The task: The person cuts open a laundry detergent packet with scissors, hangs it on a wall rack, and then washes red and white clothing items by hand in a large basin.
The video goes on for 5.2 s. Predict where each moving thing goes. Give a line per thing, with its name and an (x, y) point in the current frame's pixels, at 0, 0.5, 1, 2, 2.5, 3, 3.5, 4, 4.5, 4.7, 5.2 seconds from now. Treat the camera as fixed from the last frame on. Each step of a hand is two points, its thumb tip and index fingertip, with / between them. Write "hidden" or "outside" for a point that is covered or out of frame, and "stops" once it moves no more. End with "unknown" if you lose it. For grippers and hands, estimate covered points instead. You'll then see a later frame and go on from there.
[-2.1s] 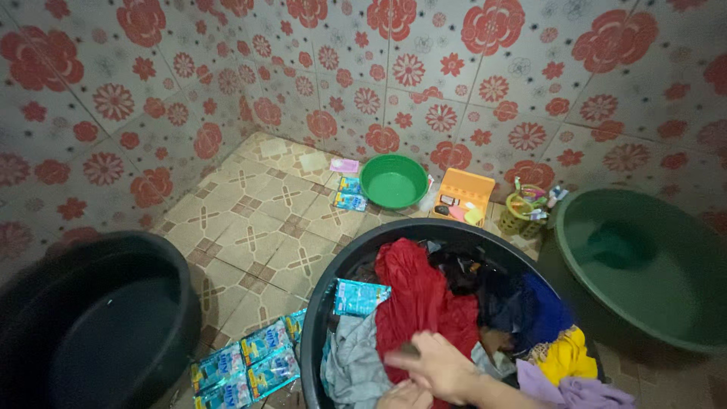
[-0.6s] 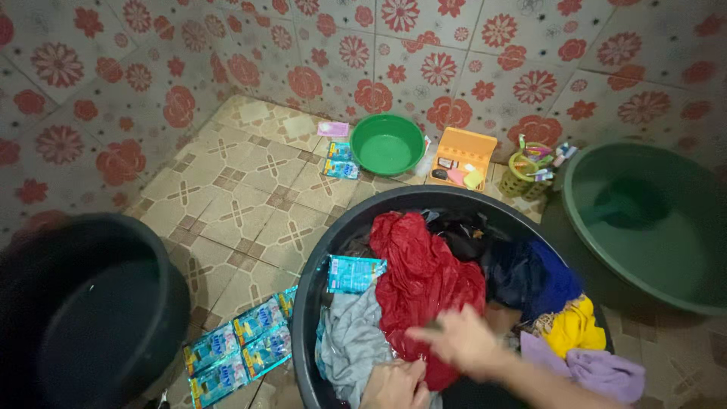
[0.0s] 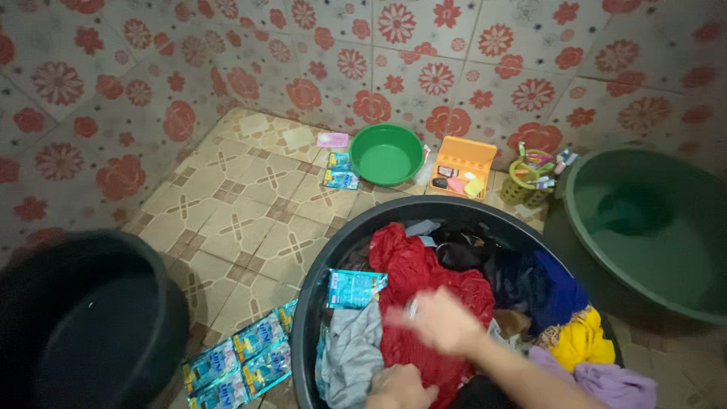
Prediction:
red garment: (429, 298) (423, 314) (422, 308) (435, 311) (466, 300) (451, 294) (453, 297) (474, 228) (445, 305) (433, 325) (413, 326)
wooden scrub brush: (416, 309) (425, 299) (432, 293) (474, 292) (470, 290) (465, 288) (458, 284) (669, 130) hidden hidden hidden
left hand: (433, 393)/(408, 385) (426, 395)/(410, 378) (427, 375)/(411, 368) (431, 385)/(416, 355) (416, 395)/(405, 383) (412, 391)/(402, 381) (437, 331)/(388, 284) (406, 256)/(391, 237) (425, 368)/(410, 353) (410, 371)/(399, 369) (413, 372)/(404, 372)
right hand: (418, 330)/(393, 313) (421, 320)/(396, 296) (427, 302)/(422, 286) (466, 295)/(455, 267) (446, 313)/(434, 293) (446, 303)/(441, 291) (425, 247)/(413, 230) (715, 62)/(681, 31) (425, 341)/(406, 322) (487, 302)/(471, 278) (450, 298)/(439, 271)

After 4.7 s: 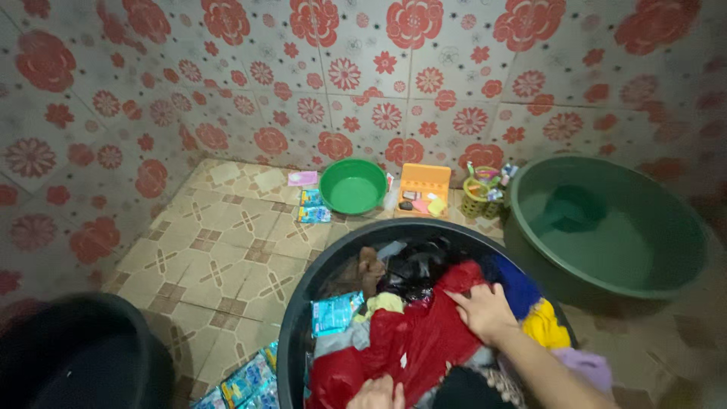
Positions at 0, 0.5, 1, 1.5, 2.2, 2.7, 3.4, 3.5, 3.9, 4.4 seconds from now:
red garment: (415, 339) (396, 342) (403, 324) (401, 335) (421, 349) (416, 338) (391, 374) (386, 387) (411, 401) (437, 360)
wooden scrub brush: hidden hidden (484, 307) (522, 323) stops
left hand: (396, 386)/(386, 386) (400, 387)/(391, 388) (406, 336)/(396, 343) (398, 349)/(376, 330) (404, 330)/(414, 329) (411, 336)/(411, 332) (398, 384)/(362, 349) (401, 394)/(362, 347) outside/(386, 366) (415, 311)/(407, 305)
right hand: (456, 309)/(440, 288) (424, 309)/(411, 285) (468, 307)/(462, 294) (419, 344)/(429, 314) (428, 327)/(423, 332) (422, 327)/(416, 327) (388, 355)/(395, 333) (378, 381)/(392, 367) (381, 363)/(394, 357) (451, 288)/(463, 279)

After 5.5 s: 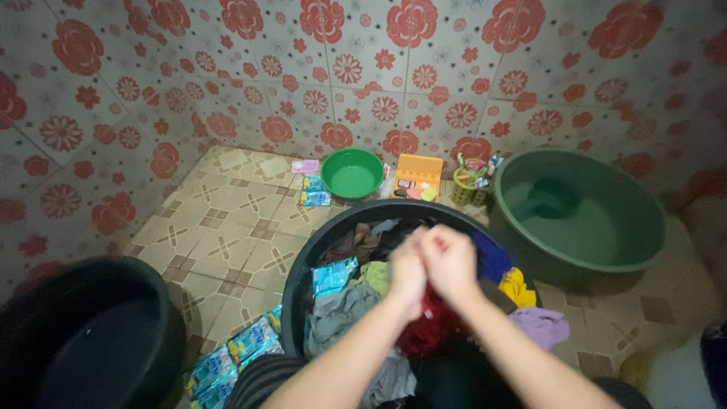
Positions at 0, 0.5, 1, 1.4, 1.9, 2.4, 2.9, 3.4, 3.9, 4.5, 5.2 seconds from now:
red garment: (427, 320) (430, 321) (427, 313) (444, 317) (437, 324) (433, 335) (450, 315) (428, 335) (426, 328) (443, 299) (437, 296)
left hand: (413, 239)/(430, 253) (409, 242)/(429, 252) (416, 250)/(435, 266) (428, 262)/(444, 278) (413, 244)/(426, 258) (408, 247)/(426, 251) (432, 263)/(448, 276) (409, 248)/(418, 264) (417, 256)/(431, 270) (436, 286)/(425, 274) (422, 228)/(422, 231)
right hand: (424, 236)/(426, 248) (426, 233)/(429, 251) (425, 234)/(428, 249) (444, 229)/(446, 248) (432, 241)/(435, 256) (417, 260)/(424, 272) (449, 233)/(454, 254) (408, 263)/(415, 275) (420, 251)/(427, 266) (472, 212)/(473, 234) (439, 283)/(434, 229)

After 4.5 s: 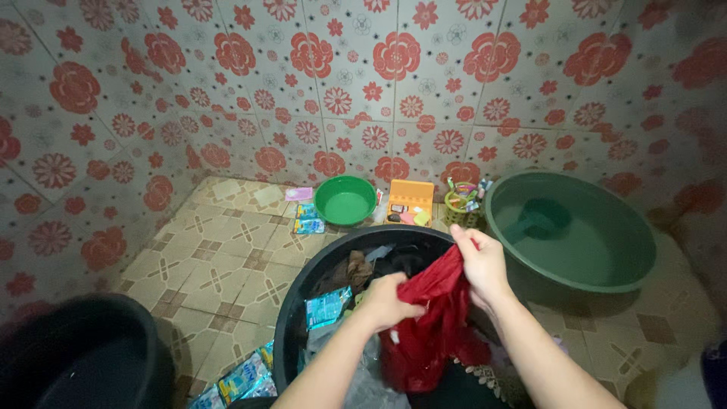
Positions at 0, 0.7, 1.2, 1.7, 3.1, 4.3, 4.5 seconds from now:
red garment: (429, 318) (422, 316) (406, 312) (430, 323) (414, 321) (426, 286) (415, 315)
left hand: (421, 305)/(411, 294) (405, 248)/(405, 251) (392, 260)/(405, 259) (412, 276)/(425, 285) (395, 264)/(411, 276) (408, 257)/(405, 259) (394, 261)/(403, 270)
right hand: (452, 231)/(454, 252) (424, 302)/(417, 249) (399, 275)/(399, 262) (426, 250)/(427, 265) (407, 244)/(414, 258) (440, 226)/(432, 222) (411, 255)/(408, 254)

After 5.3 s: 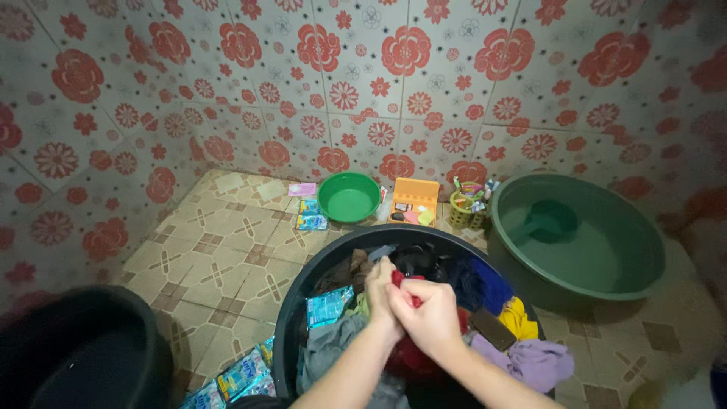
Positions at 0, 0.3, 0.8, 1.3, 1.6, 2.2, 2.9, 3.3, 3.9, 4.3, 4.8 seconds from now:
red garment: (411, 335) (416, 337) (438, 329) (421, 324) (419, 324) (418, 322) (416, 330) (422, 308) (428, 324) (436, 326) (429, 341)
left hand: (389, 256)/(401, 264) (396, 257)/(409, 265) (408, 267)/(424, 278) (408, 269)/(407, 279) (407, 265)/(407, 261) (400, 245)/(414, 263) (403, 256)/(414, 267) (392, 242)/(408, 249) (436, 273)/(436, 253) (439, 287)/(457, 301) (464, 305)/(462, 299)
right hand: (403, 282)/(409, 293) (410, 273)/(414, 286) (422, 253)/(424, 272) (426, 269)/(430, 262) (412, 291)/(414, 268) (412, 282)/(421, 286) (408, 278)/(419, 289) (413, 255)/(427, 238) (418, 252)/(433, 222) (454, 247)/(430, 217) (423, 249)/(431, 252)

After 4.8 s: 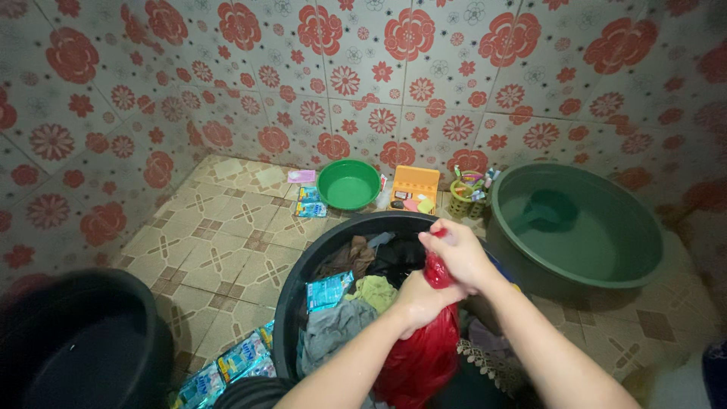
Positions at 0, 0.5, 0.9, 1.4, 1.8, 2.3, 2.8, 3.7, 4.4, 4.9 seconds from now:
red garment: (429, 329) (413, 307) (386, 262) (462, 241) (432, 279) (438, 284) (447, 293) (401, 318) (235, 309) (229, 328)
left hand: (465, 293)/(463, 287) (426, 259)/(414, 238) (358, 215)/(364, 214) (431, 290)/(435, 259) (392, 239)/(449, 256) (421, 254)/(464, 271) (470, 274)/(467, 267) (417, 297)/(405, 289) (256, 310)/(260, 295) (229, 322)/(252, 303)
right hand: (423, 238)/(431, 241) (407, 265)/(422, 223) (405, 321)/(389, 293) (527, 198)/(497, 191) (466, 211)/(434, 219) (489, 206)/(440, 210) (421, 242)/(427, 237) (367, 280)/(370, 264) (248, 366)/(257, 272) (254, 380)/(243, 290)

